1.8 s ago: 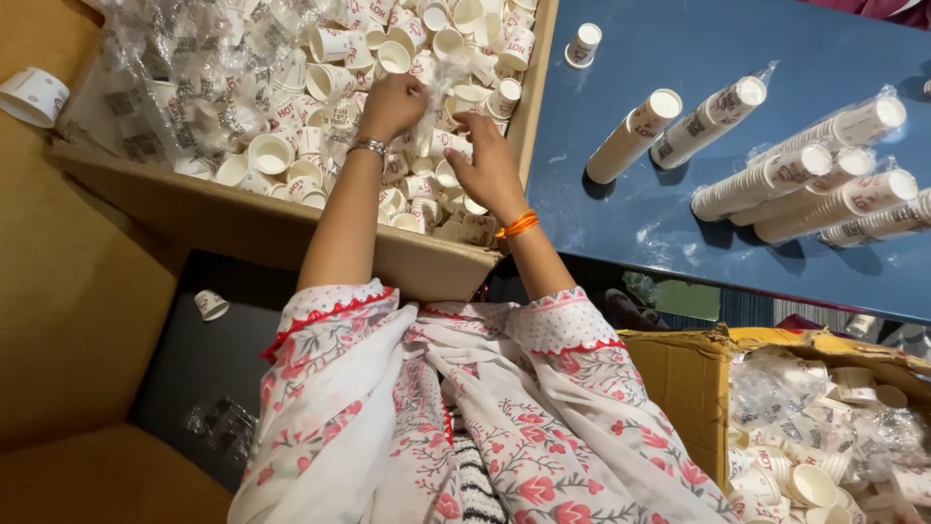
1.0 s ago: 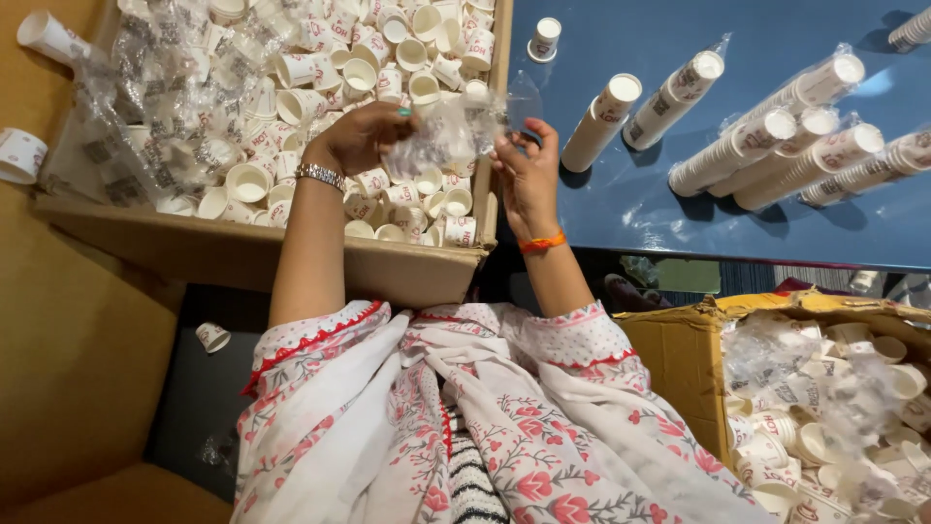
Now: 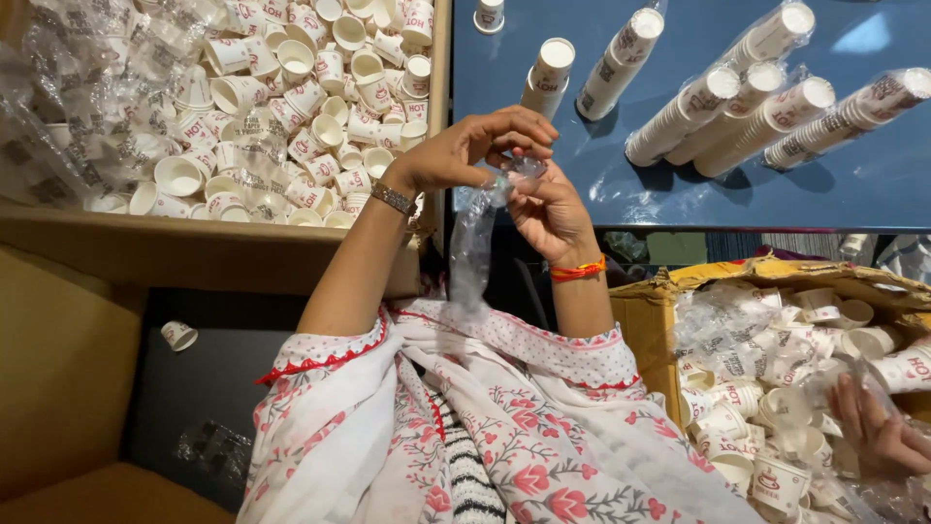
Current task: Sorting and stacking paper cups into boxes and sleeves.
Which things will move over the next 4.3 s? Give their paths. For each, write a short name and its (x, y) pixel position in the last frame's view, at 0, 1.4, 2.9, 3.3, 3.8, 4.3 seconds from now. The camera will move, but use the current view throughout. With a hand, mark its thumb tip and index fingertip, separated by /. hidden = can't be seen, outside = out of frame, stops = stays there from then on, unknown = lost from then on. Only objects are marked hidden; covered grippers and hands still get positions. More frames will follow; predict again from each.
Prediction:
tall stack of paper cups: (545, 82) (560, 85) (424, 159) (386, 168) (376, 182) (643, 108)
clear plastic sleeve: (479, 233) (599, 58) (423, 160) (386, 169) (376, 182) (642, 109)
left hand: (507, 186)/(539, 157) (532, 68)/(530, 80) (388, 62)/(399, 63) (376, 63)/(371, 40) (378, 38)/(418, 54) (436, 95)/(427, 87)
right hand: (518, 179)/(517, 149) (582, 97)/(584, 91) (408, 109)/(421, 92) (404, 108)/(393, 72) (403, 173)/(381, 117) (597, 137)/(631, 128)

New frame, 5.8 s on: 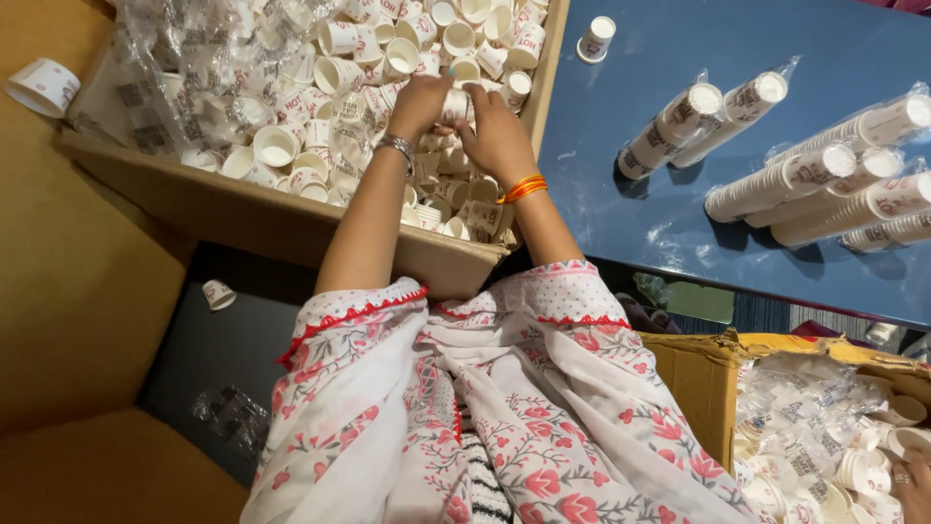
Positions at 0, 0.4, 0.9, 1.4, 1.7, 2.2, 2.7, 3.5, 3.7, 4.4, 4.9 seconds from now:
stack of paper cups: (457, 106) (460, 112) (453, 128) (462, 112) (465, 81) (467, 113) (461, 113) (455, 104) (451, 90) (454, 104) (465, 91)
left hand: (450, 73)/(458, 99) (380, 66)/(373, 56) (347, 61)/(339, 54) (395, 50)/(383, 36) (465, 65)/(464, 61) (400, 63)/(400, 65) (381, 44)/(377, 21) (433, 86)/(414, 61) (421, 75)/(414, 24) (435, 96)/(428, 103) (465, 61)/(461, 73)
right hand: (457, 123)/(469, 87) (452, 126)/(464, 80) (451, 142)/(464, 111) (453, 124)/(468, 77) (467, 111)/(477, 53) (468, 136)/(471, 89) (465, 134)/(465, 86) (456, 126)/(458, 77) (453, 124)/(466, 62) (445, 130)/(455, 74) (451, 116)/(475, 36)

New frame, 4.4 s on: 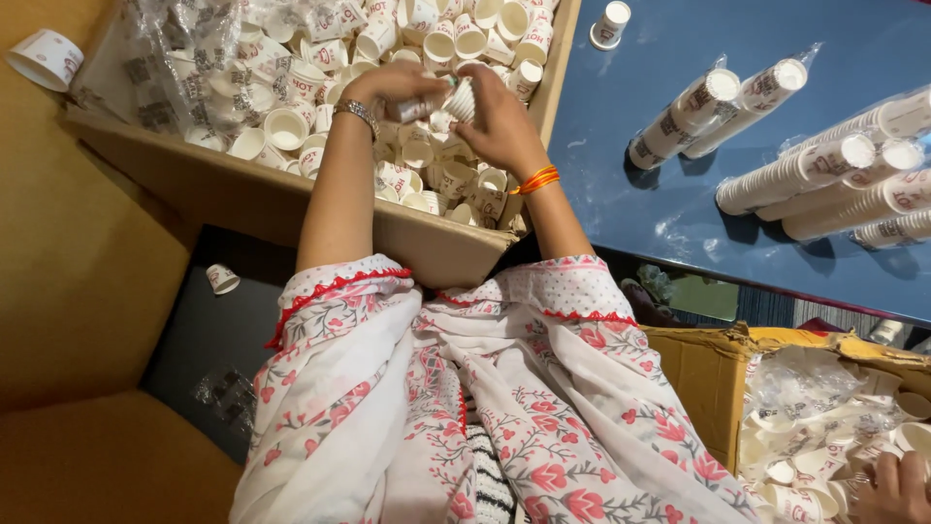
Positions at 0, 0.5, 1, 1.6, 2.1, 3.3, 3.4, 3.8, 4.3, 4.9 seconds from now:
stack of paper cups: (461, 99) (474, 85) (467, 89) (468, 91) (463, 96) (581, 119) stops
short stack of paper cups: hidden hidden hidden hidden hidden (476, 106) (483, 98) (475, 105) (466, 114) (487, 68)
left hand: (443, 89)/(436, 96) (474, 54)/(469, 65) (431, 158)/(420, 133) (419, 73)/(404, 78) (435, 97)/(434, 93) (477, 91)/(474, 87) (483, 86)/(483, 86) (371, 50)/(362, 23) (347, 49)/(345, 60) outside
right hand: (452, 125)/(463, 68) (458, 111)/(484, 29) (462, 118)/(472, 57) (487, 117)/(464, 59) (450, 128)/(472, 54) (583, 163)/(600, 159) (513, 135)/(544, 99) (458, 113)/(468, 95) (450, 124)/(459, 110) (465, 65)/(497, 42)

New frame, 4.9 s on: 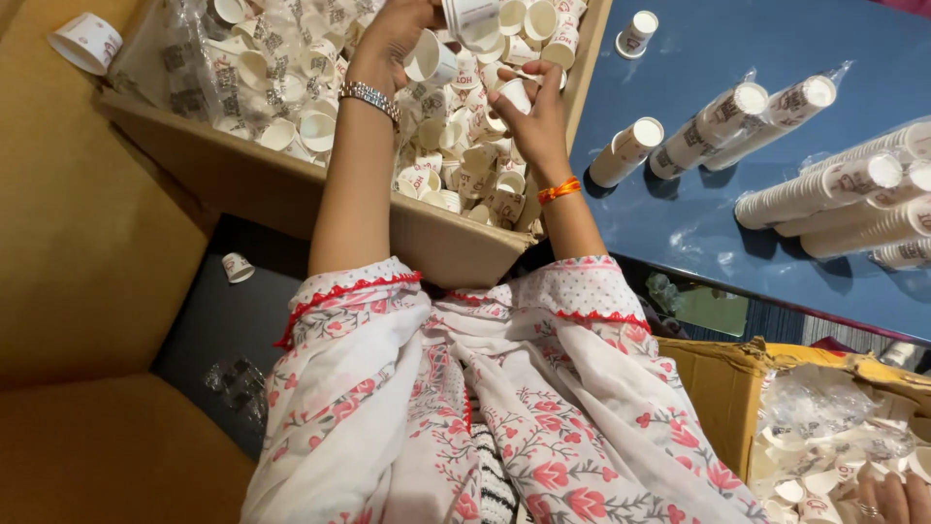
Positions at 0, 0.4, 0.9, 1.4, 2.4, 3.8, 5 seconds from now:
short stack of paper cups: (514, 96) (475, 106) (498, 94) (487, 117) (494, 111) (517, 126) hidden
left hand: (447, 11)/(460, 12) (453, 106)/(458, 102) (479, 81)/(481, 85) (447, 26)/(466, 57) (512, 103)/(510, 87) (508, 72)/(546, 115) (486, 165)/(485, 124)
right hand: (492, 94)/(524, 71) (466, 116)/(468, 77) (483, 98)/(495, 71) (468, 123)/(484, 82) (481, 134)/(501, 65) (491, 140)/(548, 83) (531, 143)/(533, 113)

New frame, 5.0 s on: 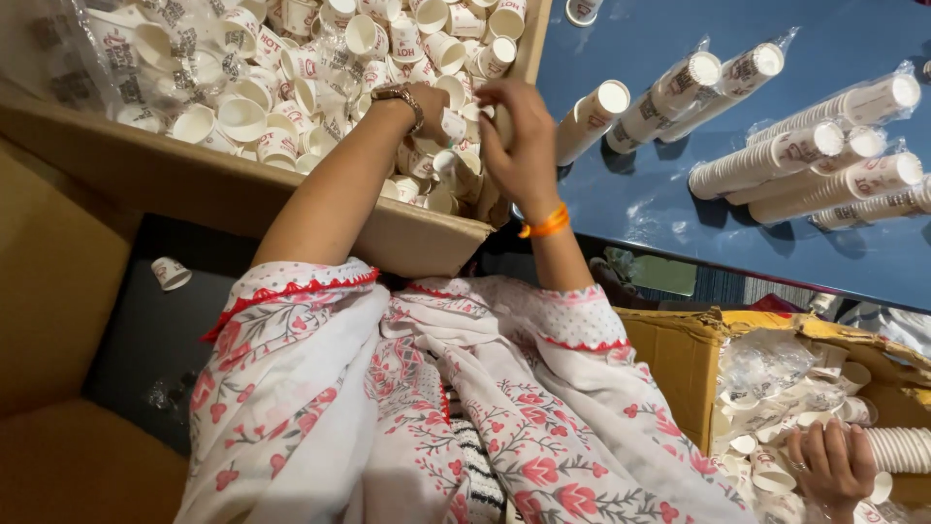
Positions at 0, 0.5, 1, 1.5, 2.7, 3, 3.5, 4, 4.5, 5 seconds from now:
short stack of paper cups: (452, 125) (466, 66) (446, 74) (456, 56) (618, 72) (599, 79) hidden hidden hidden hidden
short stack of paper cups: hidden hidden hidden hidden hidden hidden (464, 65) (475, 64) (601, 70) (602, 70)
left hand: (445, 149)/(441, 106) (467, 50)/(455, 65) (444, 30)/(440, 36) (437, 15)/(436, 43) (444, 187)/(450, 167) (441, 180)/(442, 160) (460, 69)/(441, 55) (461, 54)/(457, 52) (452, 88)/(439, 78) (434, 111)/(427, 95)
right hand: (487, 125)/(486, 93) (450, 80)/(462, 40) (438, 84)/(456, 41) (446, 75)/(480, 15) (591, 81)/(647, 42) (569, 108)/(605, 80) (456, 72)/(466, 38) (457, 75)/(479, 79) (583, 99)/(626, 82) (586, 96)/(616, 65)

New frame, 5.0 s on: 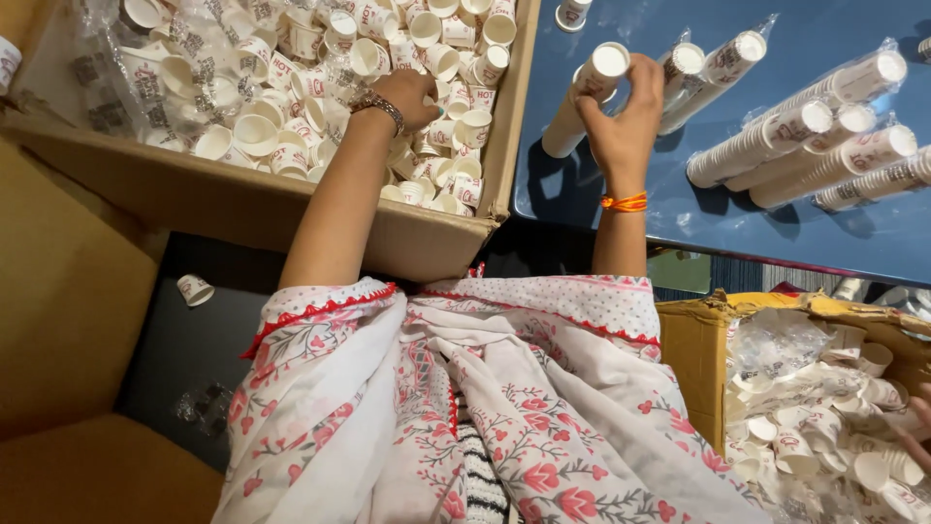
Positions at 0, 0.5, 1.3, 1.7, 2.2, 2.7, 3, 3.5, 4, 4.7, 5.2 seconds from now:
stack of paper cups: (582, 105) (582, 105) (582, 105) (582, 105) (582, 105) (582, 105) (582, 105) (580, 138) (587, 189) (448, 221) (418, 172)
short stack of paper cups: (604, 68) (637, 37) (616, 88) hidden hidden hidden hidden hidden hidden hidden hidden
clear plastic sleeve: hidden hidden hidden hidden (478, 72) (629, 183) (589, 57) (636, 123) (605, 200) (460, 189) (428, 155)
left hand: (436, 112)/(429, 96) (433, 113)/(426, 99) (343, 46)/(323, 4) (316, 73)/(312, 68) (473, 97)/(476, 39) (547, 145)/(541, 155) (532, 62)/(533, 95) (564, 90)/(546, 108) (571, 106)/(543, 127) (456, 73)/(455, 76) (426, 44)/(411, 43)
right hand: (587, 96)/(617, 64) (615, 55)/(644, 30) (432, 185)/(428, 167) (418, 178)/(416, 157) (494, 94)/(514, 52) (577, 137)/(570, 128) (596, 90)/(606, 67) (587, 147)/(591, 139) (569, 139)/(575, 129) (478, 75)/(477, 67) (430, 100)/(436, 79)

